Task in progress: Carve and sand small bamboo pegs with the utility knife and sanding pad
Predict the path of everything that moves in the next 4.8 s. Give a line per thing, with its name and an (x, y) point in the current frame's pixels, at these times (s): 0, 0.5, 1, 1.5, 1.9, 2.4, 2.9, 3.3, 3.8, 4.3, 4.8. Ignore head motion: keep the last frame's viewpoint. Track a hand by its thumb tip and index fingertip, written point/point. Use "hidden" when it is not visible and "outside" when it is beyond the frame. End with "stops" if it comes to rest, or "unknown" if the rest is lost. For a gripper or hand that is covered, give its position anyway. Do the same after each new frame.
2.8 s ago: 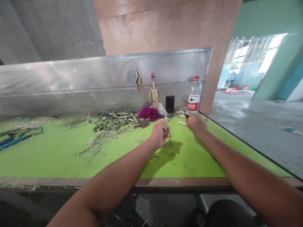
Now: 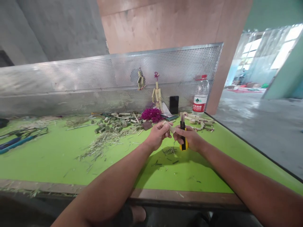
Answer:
yellow and black utility knife: (183, 131) (185, 129) (182, 136) (174, 143) (175, 160) (183, 131) (178, 141) (175, 146) stops
short hollow bamboo peg: (170, 128) (172, 128) (164, 140) (166, 144) (163, 139) (168, 140) (167, 144) (169, 148) stops
left hand: (170, 125)/(173, 126) (174, 128)/(169, 128) (168, 142)/(168, 142) (168, 144)/(169, 144) (165, 140)/(166, 140) (169, 138)/(173, 142) (168, 143)/(168, 144) (169, 149)/(170, 148) stops
right hand: (175, 130)/(176, 136) (175, 128)/(173, 125) (179, 137)/(177, 137) (175, 143)/(181, 147) (174, 159)/(182, 160) (182, 132)/(188, 137) (179, 141)/(185, 145) (176, 146)/(183, 149) stops

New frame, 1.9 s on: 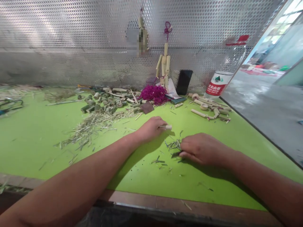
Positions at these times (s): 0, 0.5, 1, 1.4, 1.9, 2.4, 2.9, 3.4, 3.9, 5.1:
yellow and black utility knife: (178, 153) (192, 119) (185, 131) (180, 136) (180, 137) (180, 138) (180, 136) (180, 137) (180, 137) (180, 139)
short hollow bamboo peg: (166, 127) (175, 134) (170, 134) (172, 139) (171, 137) stops
left hand: (168, 129)/(170, 129) (177, 132)/(182, 136) (172, 134)/(171, 134) (172, 140)/(173, 138) (171, 139)/(173, 137) stops
right hand: (178, 153)/(186, 154) (192, 122)/(197, 126) (186, 132)/(192, 136) (182, 138)/(188, 141) (181, 138)/(188, 142) (181, 139)/(188, 143) (182, 137)/(188, 141) (182, 138)/(189, 142) (182, 138)/(188, 142) (180, 141)/(186, 143)

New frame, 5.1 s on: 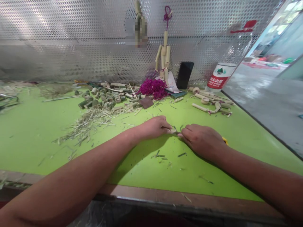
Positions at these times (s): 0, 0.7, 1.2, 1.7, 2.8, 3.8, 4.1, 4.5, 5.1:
yellow and black utility knife: (180, 134) (180, 130) (181, 130) (180, 134) (179, 132) (179, 136) (179, 132) (182, 128) (213, 122)
short hollow bamboo peg: (171, 131) (171, 131) (171, 131) (171, 130) (171, 133) (170, 132) (170, 133) (169, 132) (166, 124)
left hand: (172, 131)/(173, 132) (172, 131)/(172, 133) (173, 131)/(172, 133) (173, 131)/(173, 132) (171, 134)/(173, 132) (169, 135)/(171, 132) (170, 136)/(170, 133) (169, 136)/(172, 133) (171, 129)/(169, 119)
right hand: (181, 136)/(186, 138) (182, 132)/(188, 135) (182, 132)/(188, 136) (180, 136)/(186, 139) (181, 133)/(187, 136) (180, 136)/(187, 139) (181, 134)/(187, 137) (184, 131)/(190, 135) (211, 110)/(211, 112)

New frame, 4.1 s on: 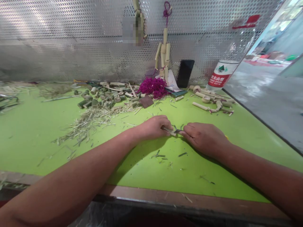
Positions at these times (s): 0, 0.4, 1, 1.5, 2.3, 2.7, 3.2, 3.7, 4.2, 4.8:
yellow and black utility knife: (179, 131) (183, 127) (214, 121) (199, 115) (195, 120) (195, 122) (188, 127) (195, 123) (187, 127) (185, 129)
short hollow bamboo peg: (170, 132) (170, 132) (167, 123) (163, 118) (167, 118) (169, 119) (169, 124) (175, 125) (169, 121) (175, 124)
left hand: (170, 135)/(171, 132) (170, 135)/(172, 133) (171, 128)/(169, 119) (171, 125)/(167, 119) (172, 119)/(174, 116) (173, 127)/(175, 121) (171, 129)/(175, 123) (179, 126)/(176, 133) (176, 125)/(174, 124) (181, 131)/(177, 129)
right hand: (181, 133)/(188, 137) (184, 130)/(191, 135) (213, 109)/(212, 111) (192, 119)/(195, 119) (190, 124)/(189, 120) (189, 127)/(189, 120) (189, 130)/(182, 122) (189, 126)/(187, 120) (186, 131)/(185, 128) (185, 133)/(185, 133)

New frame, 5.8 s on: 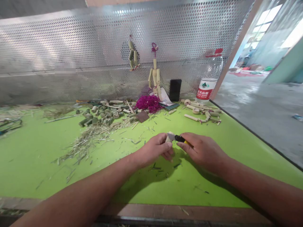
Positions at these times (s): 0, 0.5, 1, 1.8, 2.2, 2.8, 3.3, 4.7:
yellow and black utility knife: (180, 139) (180, 140) (181, 138) (188, 129) (179, 142) (179, 142) (181, 138) (179, 142)
left hand: (175, 146)/(172, 147) (174, 143)/(172, 145) (172, 140)/(172, 142) (176, 143)/(173, 145) (174, 144)/(172, 145) (175, 144)/(172, 145) (174, 142)/(172, 145) (177, 146)/(170, 142)
right hand: (180, 141)/(183, 142) (177, 147)/(182, 149) (179, 142)/(183, 145) (185, 131)/(189, 135) (176, 146)/(182, 148) (177, 146)/(183, 150) (179, 141)/(185, 146) (177, 147)/(184, 150)

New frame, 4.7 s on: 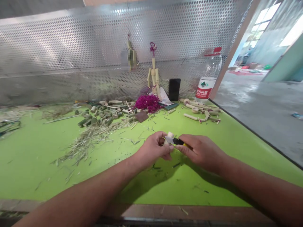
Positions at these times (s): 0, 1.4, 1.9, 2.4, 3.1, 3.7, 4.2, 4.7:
yellow and black utility knife: (178, 142) (186, 129) (182, 137) (179, 143) (178, 147) (178, 149) (178, 153) (177, 151)
short hollow bamboo peg: (169, 138) (167, 139) (166, 135) (169, 137) (166, 143) (166, 146) (166, 149) (166, 147)
left hand: (177, 146)/(170, 141) (173, 145)/(168, 142) (170, 141)/(170, 139) (172, 141)/(172, 141) (179, 151)/(169, 148) (180, 152)/(166, 153) (179, 157)/(165, 158) (179, 161)/(168, 150)
right hand: (177, 146)/(184, 150) (183, 132)/(188, 136) (180, 141)/(185, 145) (177, 148)/(183, 152) (175, 152)/(182, 156) (174, 155)/(183, 158) (175, 158)/(181, 161) (174, 155)/(183, 158)

